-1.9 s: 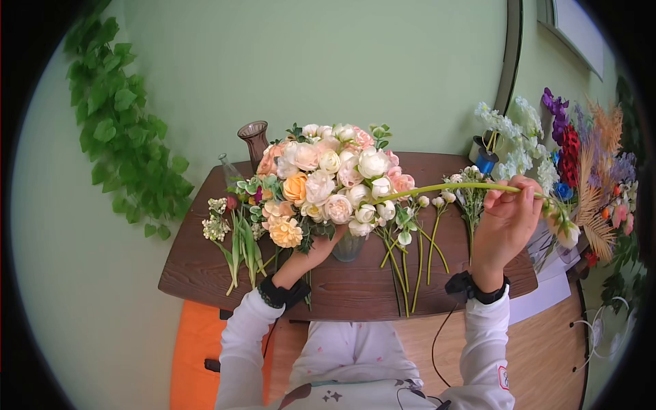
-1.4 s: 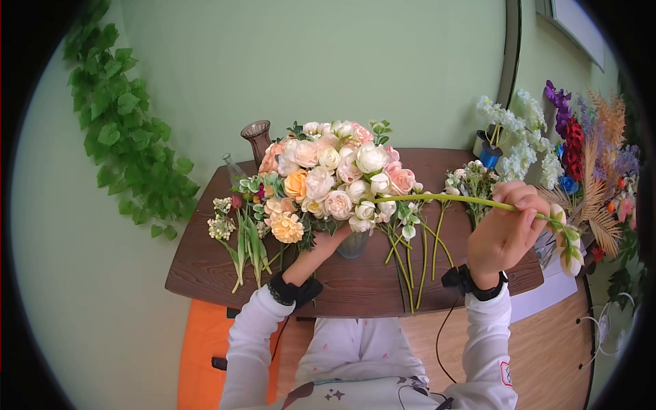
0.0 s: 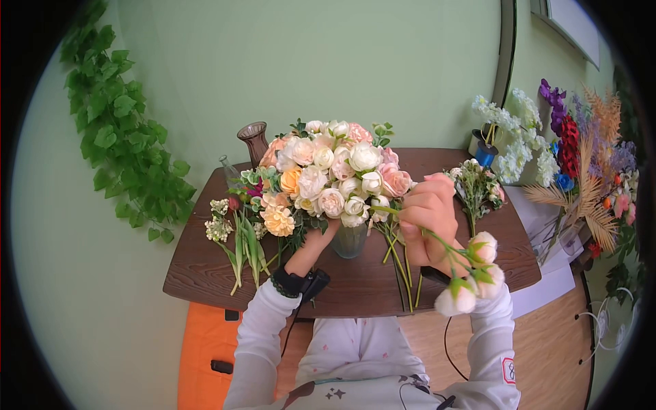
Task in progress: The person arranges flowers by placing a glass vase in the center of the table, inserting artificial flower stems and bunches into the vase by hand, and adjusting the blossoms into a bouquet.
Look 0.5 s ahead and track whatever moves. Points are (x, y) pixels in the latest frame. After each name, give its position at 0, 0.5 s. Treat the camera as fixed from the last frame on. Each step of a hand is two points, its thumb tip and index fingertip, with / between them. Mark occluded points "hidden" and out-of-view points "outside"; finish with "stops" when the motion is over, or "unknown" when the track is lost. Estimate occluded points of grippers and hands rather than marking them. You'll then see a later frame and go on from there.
white-pink rosebud stem: (430, 234) (431, 272)
left hand: (329, 216)/(322, 199) (311, 217)/(324, 203)
right hand: (395, 223)/(401, 217) (422, 272)/(431, 280)

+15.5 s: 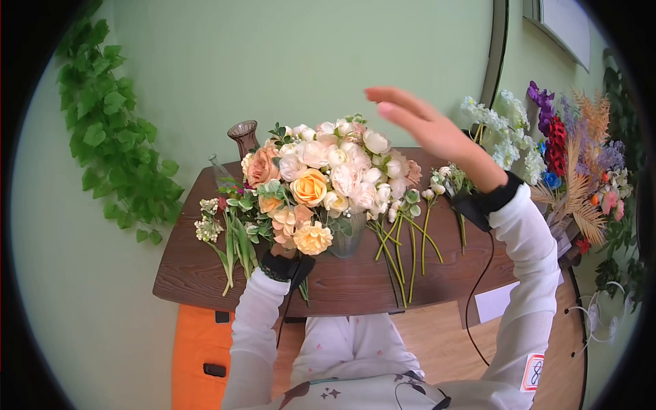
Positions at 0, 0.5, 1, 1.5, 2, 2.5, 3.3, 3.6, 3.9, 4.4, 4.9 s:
right hand: (383, 109)/(370, 96) (429, 183)/(418, 179) (361, 226)/(359, 202) (345, 221)/(343, 202) stops

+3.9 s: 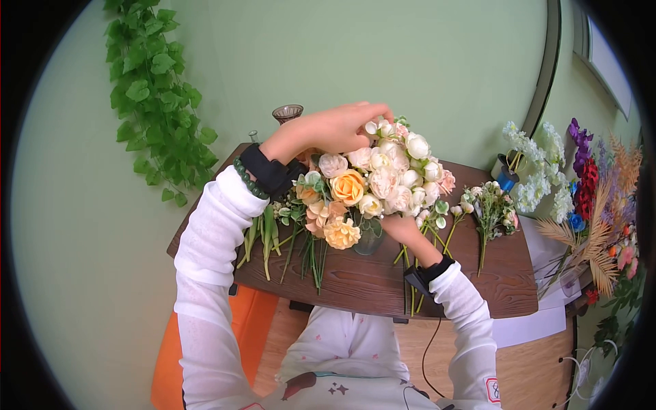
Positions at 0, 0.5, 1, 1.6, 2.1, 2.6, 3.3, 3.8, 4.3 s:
left hand: (366, 143)/(386, 126) (360, 137)/(401, 134) (386, 149)/(398, 130) (346, 148)/(360, 124) (329, 157)/(344, 138) (342, 161)/(362, 124) (353, 159)/(352, 129) (334, 146)/(355, 127) (332, 137)/(340, 122)
right hand: (370, 216)/(372, 196) (371, 217)/(373, 196) (370, 219)/(374, 198) (374, 216)/(373, 200) (384, 223)/(385, 200) (445, 140)/(450, 116) (354, 163)/(364, 125) (371, 159)/(369, 124) (368, 149)/(361, 121)

